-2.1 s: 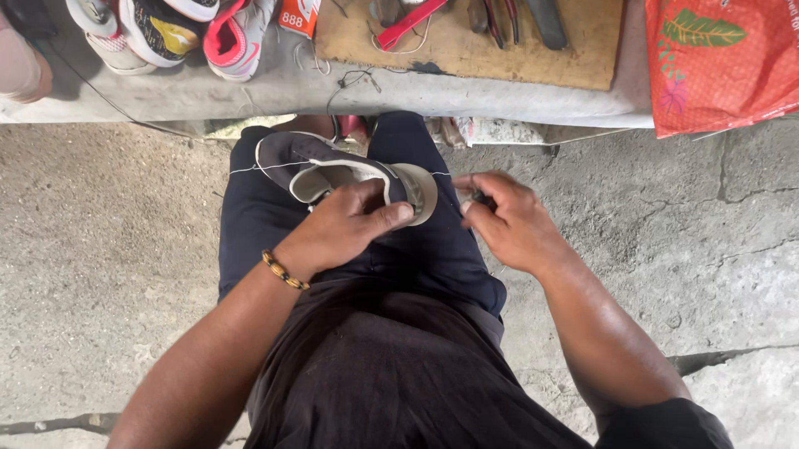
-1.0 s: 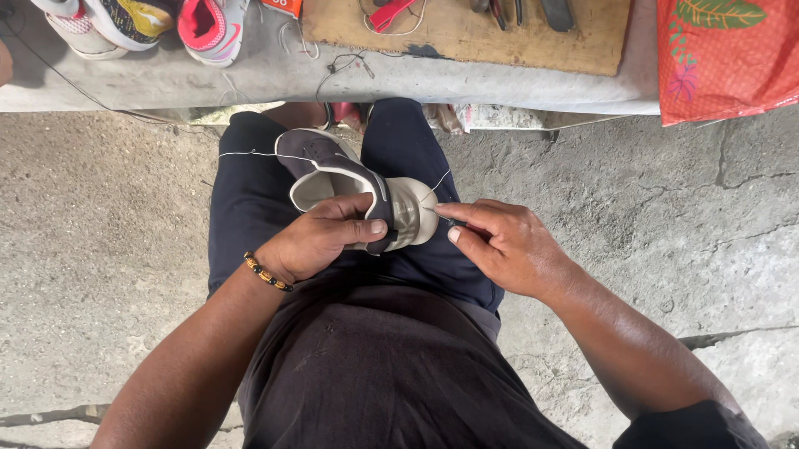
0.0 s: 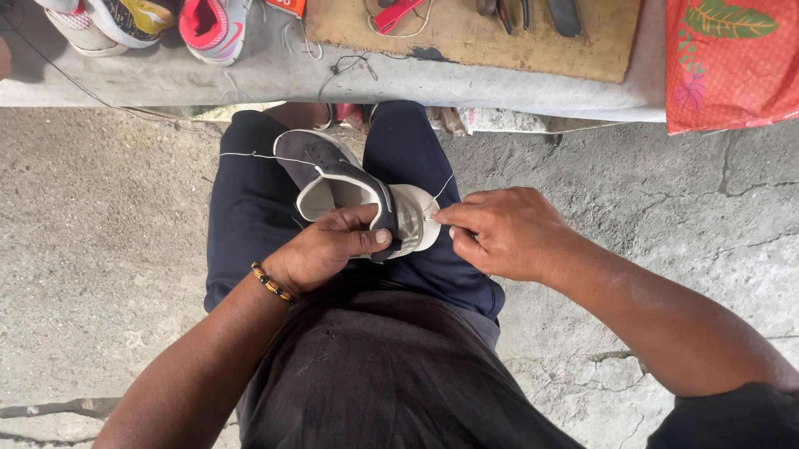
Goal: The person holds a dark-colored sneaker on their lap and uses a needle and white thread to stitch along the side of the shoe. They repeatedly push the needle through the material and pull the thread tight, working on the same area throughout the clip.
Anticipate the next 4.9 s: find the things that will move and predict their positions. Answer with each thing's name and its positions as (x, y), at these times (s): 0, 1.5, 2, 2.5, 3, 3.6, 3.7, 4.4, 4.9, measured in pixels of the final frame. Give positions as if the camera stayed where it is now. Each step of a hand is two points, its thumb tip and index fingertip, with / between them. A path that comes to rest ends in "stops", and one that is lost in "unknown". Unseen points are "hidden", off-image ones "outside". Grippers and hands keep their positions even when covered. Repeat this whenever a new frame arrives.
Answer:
dark sneaker with white sole: (355, 195) (347, 192) (347, 192) (347, 193) (348, 197) (370, 190) (371, 190) (364, 194) (354, 195)
red-handled stitching awl: (449, 223) (435, 221) (439, 223) (435, 224) (431, 225) (467, 186) stops
white thread: (293, 160) (289, 156) (287, 157) (288, 158) (288, 160) (248, 156) (249, 154) (312, 163) (297, 167)
left hand: (395, 235)/(400, 238) (401, 234)/(387, 244) (399, 237)/(389, 243) (399, 238)/(390, 241) (402, 239)/(397, 238) (354, 181)/(351, 175) (356, 175)/(353, 170) (328, 173)/(320, 153) (291, 174)/(295, 154)
right hand: (454, 229)/(440, 220) (441, 232)/(433, 225) (443, 242)/(434, 236) (440, 233)/(437, 228) (431, 235)/(425, 223) (454, 198)/(450, 185) (454, 202)/(450, 186) (459, 197)/(450, 185) (452, 197)/(445, 185)

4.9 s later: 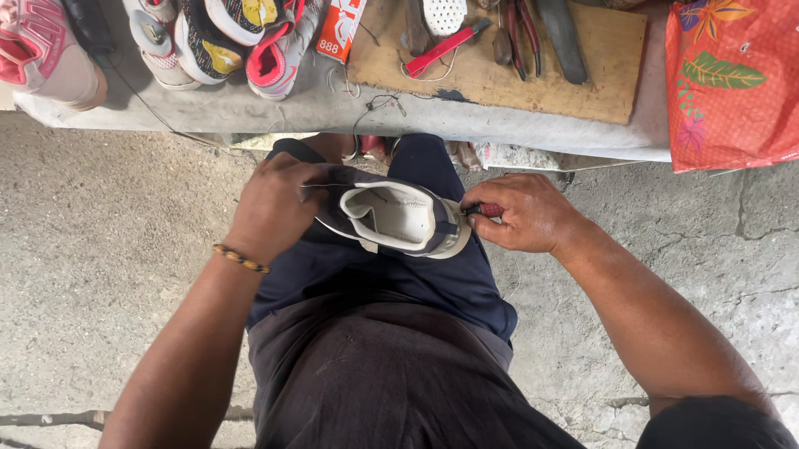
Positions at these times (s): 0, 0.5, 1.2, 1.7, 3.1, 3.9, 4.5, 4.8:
dark sneaker with white sole: (381, 212) (388, 211) (375, 201) (373, 201) (380, 213) (381, 203) (380, 203) (406, 214)
red-handled stitching awl: (484, 210) (465, 205) (468, 212) hidden (483, 213) (479, 202) (488, 209) (537, 228)
white thread: (331, 186) (358, 220) (319, 221) (326, 216) (463, 208) (330, 216) (329, 211) (492, 204)
left hand: (325, 192)/(330, 175) (342, 214)/(349, 211) (406, 229)/(414, 223) (405, 218)/(411, 213) (317, 220)/(315, 196) (406, 229)/(404, 217) (399, 227)/(404, 208) (395, 207)/(405, 196)
right hand: (470, 217)/(464, 206) (468, 217)/(456, 204) (453, 228)/(471, 210) (454, 227)/(462, 230) (479, 222)/(477, 207) (477, 210)/(469, 193) (491, 214)/(482, 202) (531, 213)/(510, 221)

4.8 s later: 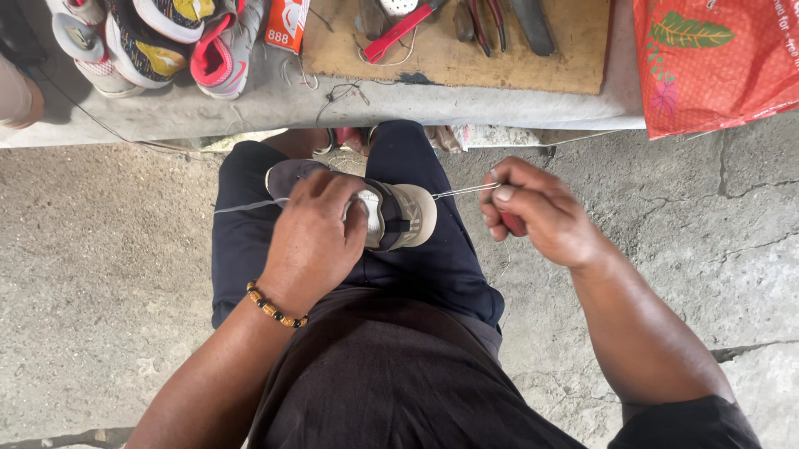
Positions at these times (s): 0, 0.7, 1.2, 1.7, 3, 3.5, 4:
dark sneaker with white sole: (371, 210) (315, 197) (315, 197) (358, 198) (356, 207) stops
red-handled stitching awl: (507, 212) (471, 192) (657, 169) (463, 199) (459, 197) (457, 198) (462, 188)
white thread: (459, 191) (481, 158) (557, 157) (303, 187) (352, 205) (338, 208) (338, 206)
left hand: (361, 203)/(370, 190) (485, 155)/(487, 153) (436, 180)/(448, 159) (363, 222)/(381, 216) (333, 203)/(315, 221) (315, 204)/(296, 227) (310, 205)/(294, 227)
right hand: (500, 197)/(479, 207) (446, 195)/(458, 204) (611, 137)/(605, 120) (457, 199)/(428, 175) (418, 211)/(441, 202) (417, 212)/(442, 207) (418, 209)/(444, 197)

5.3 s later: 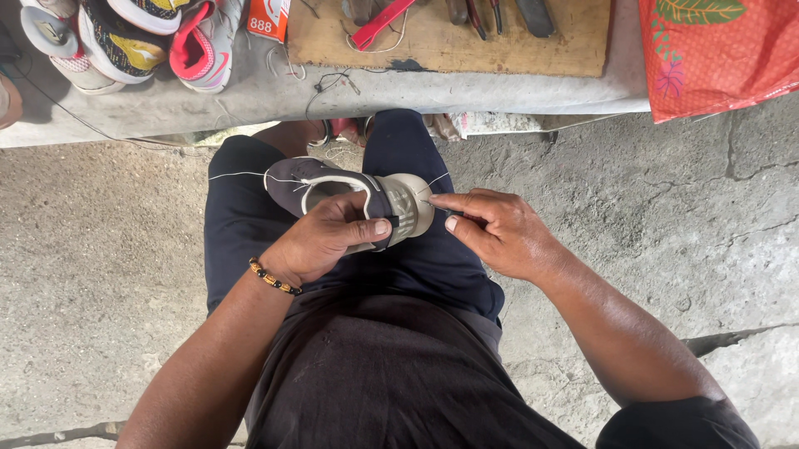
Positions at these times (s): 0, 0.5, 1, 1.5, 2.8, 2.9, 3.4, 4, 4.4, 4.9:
dark sneaker with white sole: (348, 196) (347, 193) (341, 196) (337, 195) (332, 192) (331, 191) (337, 194) (344, 200) (343, 202) (339, 192)
red-handled stitching awl: (459, 216) (458, 211) (446, 204) (446, 209) (431, 208) (429, 208) (449, 179) (455, 171) (450, 176) (433, 186)
white thread: (290, 181) (288, 180) (281, 181) (279, 180) (281, 174) (278, 173) (248, 166) (306, 168) (310, 178) (273, 220)
left hand: (394, 224)/(389, 224) (394, 222)/(393, 222) (388, 230)/(389, 227) (389, 236)/(387, 238) (388, 230)/(380, 233) (385, 229)/(376, 233) (331, 193)/(333, 173) (314, 167)/(299, 163) (270, 185)/(278, 175) (370, 196)/(386, 194)
right hand: (450, 214)/(432, 195) (450, 210)/(428, 192) (447, 214)/(431, 204) (437, 224)/(434, 216) (427, 216)/(424, 214) (421, 223)/(415, 215) (438, 199)/(436, 182) (439, 188)/(440, 174) (433, 187)/(433, 176) (432, 194)/(435, 182)

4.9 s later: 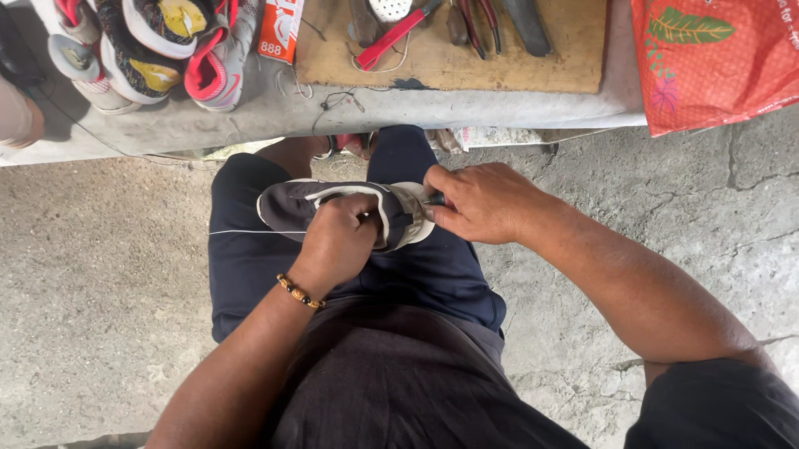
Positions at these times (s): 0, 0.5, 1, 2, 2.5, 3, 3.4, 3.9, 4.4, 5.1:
dark sneaker with white sole: (346, 206) (346, 202) (351, 202) (354, 213) (360, 210) (320, 209) (320, 209) (320, 209) (369, 210) (358, 204)
red-handled stitching awl: (436, 200) (442, 195) (488, 189) (455, 193) (456, 201) (557, 231) (470, 195) (588, 198) (495, 197) (472, 201)
white thread: (281, 232) (286, 235) (451, 183) (314, 209) (278, 217) (501, 192) (490, 156) (477, 183) (272, 217) (285, 218)
left hand: (375, 209)/(390, 206) (380, 215)/(384, 223) (390, 202)/(389, 217) (317, 212)/(320, 190) (358, 221)/(366, 205) (459, 194)/(465, 189) (488, 162)/(498, 153) (452, 174)/(458, 167) (346, 223)/(366, 214) (379, 221)/(382, 206)
right hand: (435, 207)/(438, 195) (421, 211)/(453, 190) (485, 173)/(471, 180) (446, 198)/(440, 182) (456, 206)/(449, 194) (557, 235)/(513, 208) (445, 203)/(463, 213) (543, 189)/(533, 176) (482, 184)/(466, 159) (435, 205)/(442, 170)

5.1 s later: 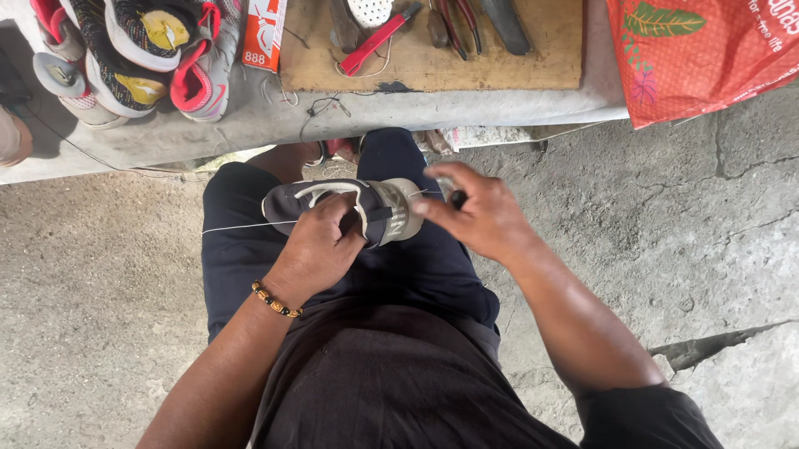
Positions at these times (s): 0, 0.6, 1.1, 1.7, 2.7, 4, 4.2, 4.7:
red-handled stitching awl: (456, 198) (442, 196) (442, 196) (476, 185) (448, 218) (431, 209) (432, 209) (411, 217)
white thread: (272, 223) (253, 220) (337, 212) (428, 187) (263, 215) stops
left hand: (366, 222)/(369, 207) (345, 215)/(322, 230) (323, 215)/(304, 237) (332, 211)/(306, 196) (380, 232)/(389, 217) (385, 237)/(386, 235) (383, 241)/(382, 239) (382, 234)/(379, 236)
right hand: (419, 203)/(425, 169) (405, 207)/(428, 199) (403, 208)/(429, 204) (437, 186)/(443, 181) (436, 217)/(420, 199) (431, 217)/(423, 213) (427, 220)/(421, 217) (419, 217)/(417, 217)

